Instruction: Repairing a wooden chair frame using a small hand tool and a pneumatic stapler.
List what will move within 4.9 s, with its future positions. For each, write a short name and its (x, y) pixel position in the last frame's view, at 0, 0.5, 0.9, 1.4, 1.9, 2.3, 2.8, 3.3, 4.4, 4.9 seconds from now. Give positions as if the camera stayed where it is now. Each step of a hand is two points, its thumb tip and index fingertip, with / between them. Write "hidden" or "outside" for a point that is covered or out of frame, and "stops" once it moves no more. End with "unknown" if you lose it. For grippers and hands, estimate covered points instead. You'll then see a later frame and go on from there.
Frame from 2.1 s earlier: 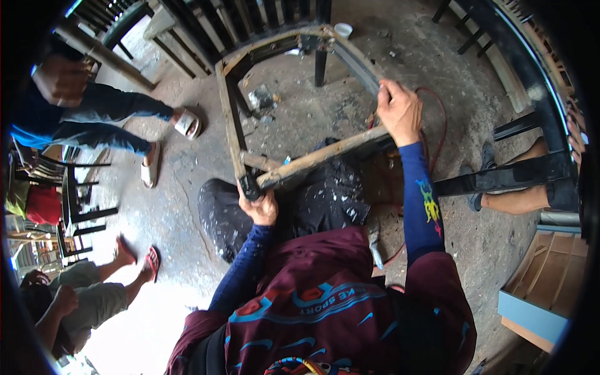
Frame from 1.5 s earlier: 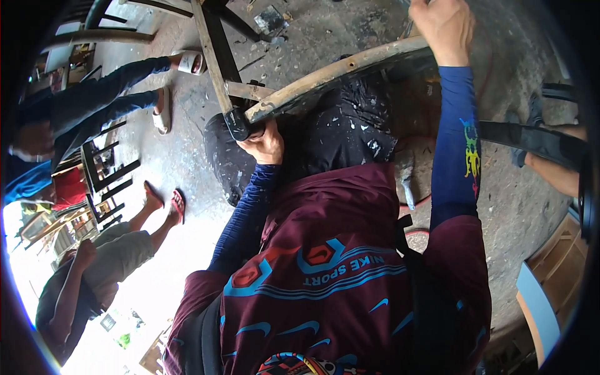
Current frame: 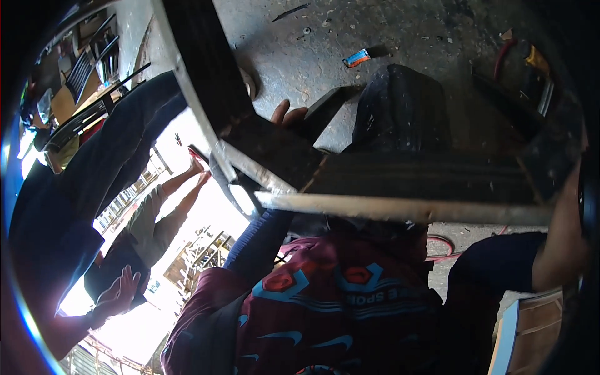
black wooden chair frame: (394, 187) (414, 124) (425, 115) (412, 136) (429, 113) (420, 153) (410, 172) (369, 162) (384, 172) (383, 167)
metal hex key: hidden hidden hidden hidden hidden hidden hidden hidden (304, 77) (284, 109)
left hand: (283, 133)/(286, 103) (321, 147)/(307, 107) (251, 183)/(256, 99) (225, 97)/(298, 58) (287, 210)/(238, 100) (322, 151)/(304, 137) (325, 145)/(264, 107) (339, 137)/(280, 98) (269, 155)/(247, 120) (255, 152)/(242, 125)

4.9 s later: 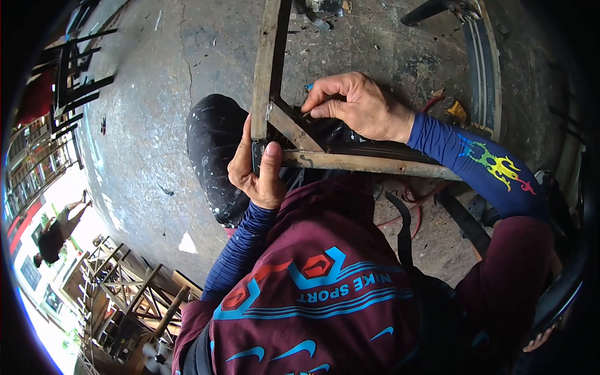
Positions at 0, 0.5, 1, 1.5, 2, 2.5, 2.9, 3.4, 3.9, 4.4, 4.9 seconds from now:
black wooden chair frame: (370, 164) (366, 157) (354, 152) (351, 144) (346, 135) (340, 133) (339, 132) (338, 135) stops
metal hex key: (307, 113) (329, 122) (326, 123) (264, 72) (277, 77) (274, 80) (275, 79) (273, 80) (275, 79) (283, 79) (292, 79)
left hand: (270, 141)/(249, 115) (262, 136)/(241, 110) (249, 134)/(236, 105) (237, 130)/(232, 103) (232, 126)/(227, 99) (231, 123)/(224, 97) (227, 124)/(222, 98) (225, 128)/(221, 100) (226, 128)/(222, 101) (226, 130)/(223, 101) (231, 130)/(227, 102)
right hand: (312, 113)/(309, 112) (303, 104)/(307, 113) (316, 117)/(292, 98) (263, 92)/(293, 103) (264, 75)/(240, 66) (263, 78)/(240, 68) (268, 76)/(243, 65) (266, 74)/(235, 62) (267, 76)/(242, 65) (263, 79)/(239, 73) (263, 79)/(247, 84)

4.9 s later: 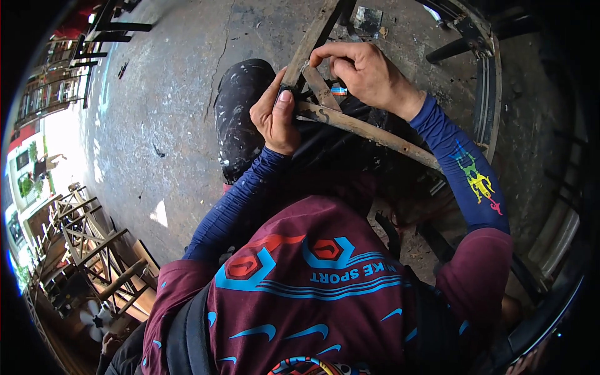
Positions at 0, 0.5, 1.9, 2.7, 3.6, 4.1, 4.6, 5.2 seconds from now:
black wooden chair frame: (373, 132) (374, 137) hidden (392, 165) stops
metal hex key: (361, 93) (370, 112) stops
right hand: (334, 60)/(317, 59) (367, 63)/(356, 52) (427, 130)/(428, 121) (428, 132)/(429, 123) (428, 134)/(429, 124) (429, 135)/(430, 125) (430, 135)/(430, 126) (409, 147)/(394, 140)

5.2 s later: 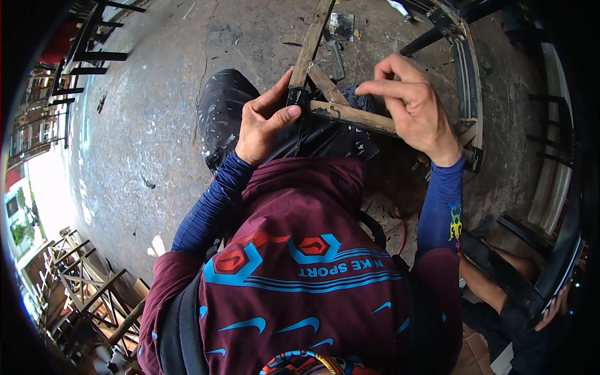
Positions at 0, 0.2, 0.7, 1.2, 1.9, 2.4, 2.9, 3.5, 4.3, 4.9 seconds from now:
black wooden chair frame: (377, 122) (386, 123) (376, 117) (394, 122) (389, 113) (376, 113) (370, 103) (369, 95) (364, 89) (373, 95)
metal hex key: (340, 62) (340, 62) (340, 62) (357, 60) (332, 57) (311, 64) (319, 64) (330, 66) (307, 43) (294, 31)
left hand: (299, 110)/(293, 72) (302, 109)/(294, 72) (327, 129)/(299, 78) (341, 124)/(308, 77) (314, 91)/(286, 62) (291, 90)/(267, 70) (293, 89)/(266, 69) (293, 82)/(268, 59) (282, 80)/(261, 59) (284, 78)/(263, 59)
right hand: (386, 90)/(369, 86) (351, 93)/(332, 93) (349, 103)/(321, 95) (361, 50)/(362, 45) (340, 59)/(312, 29) (323, 65)/(315, 56) (312, 68)/(330, 71) (328, 56)/(316, 50) (296, 54)/(319, 53) (312, 44)/(303, 36)

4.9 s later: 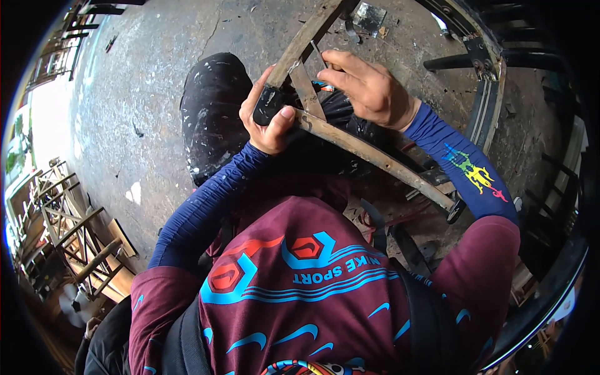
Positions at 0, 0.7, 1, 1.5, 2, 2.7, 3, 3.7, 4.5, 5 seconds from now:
black wooden chair frame: (375, 157) (373, 158) (366, 156) (356, 155) (335, 142) (378, 166) (349, 116) (339, 118) (341, 114) (339, 118)
metal hex key: (319, 54) (319, 83) (328, 92) (337, 104) (348, 118) (364, 109) hidden hidden hidden hidden
left hand: (288, 109)/(274, 67) (290, 112)/(275, 68) (288, 118)/(272, 71) (285, 130)/(272, 77) (299, 128)/(282, 77) (317, 123)/(302, 76) (275, 57)/(276, 30) (258, 66)/(258, 46) (267, 68)/(265, 49) (265, 74)/(261, 48)
right hand: (334, 76)/(327, 63) (326, 98)/(323, 86) (326, 101)/(324, 89) (318, 98)/(332, 109) (329, 96)/(341, 117) (345, 97)/(354, 112) (317, 46)/(313, 54) (387, 140)/(389, 150) (379, 135)/(386, 146) (380, 141)/(386, 152)

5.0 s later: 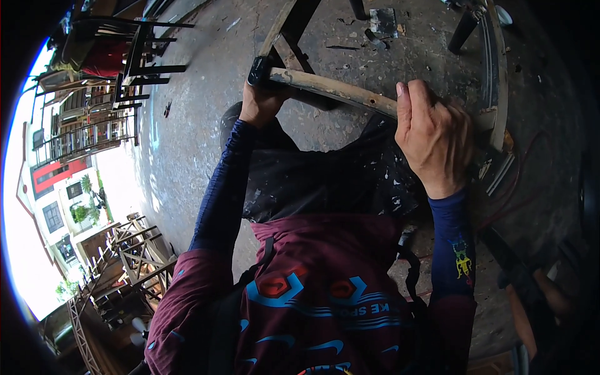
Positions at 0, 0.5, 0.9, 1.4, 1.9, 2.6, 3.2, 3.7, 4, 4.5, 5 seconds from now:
black wooden chair frame: (366, 97) (369, 101) (363, 100) (362, 99) (363, 100) (375, 103) (369, 99) (375, 97) (375, 91) (377, 91) (381, 93)
left hand: (295, 90)/(283, 69) (293, 89)/(281, 77) (285, 85)/(283, 77) (282, 82)/(283, 76) (282, 83)/(282, 76) (264, 34)/(281, 47) (287, 35)/(293, 56) (278, 27)/(297, 54) (281, 23)/(299, 46) (287, 24)/(300, 48) (282, 26)/(298, 54)
right hand: (399, 89)/(415, 102) (410, 85)/(424, 102) (402, 84)/(416, 99) (402, 86)/(415, 97) (404, 88)/(417, 101) (405, 92)/(420, 104) (425, 90)/(437, 106) (438, 91)/(449, 106) (439, 85)/(451, 103) stops

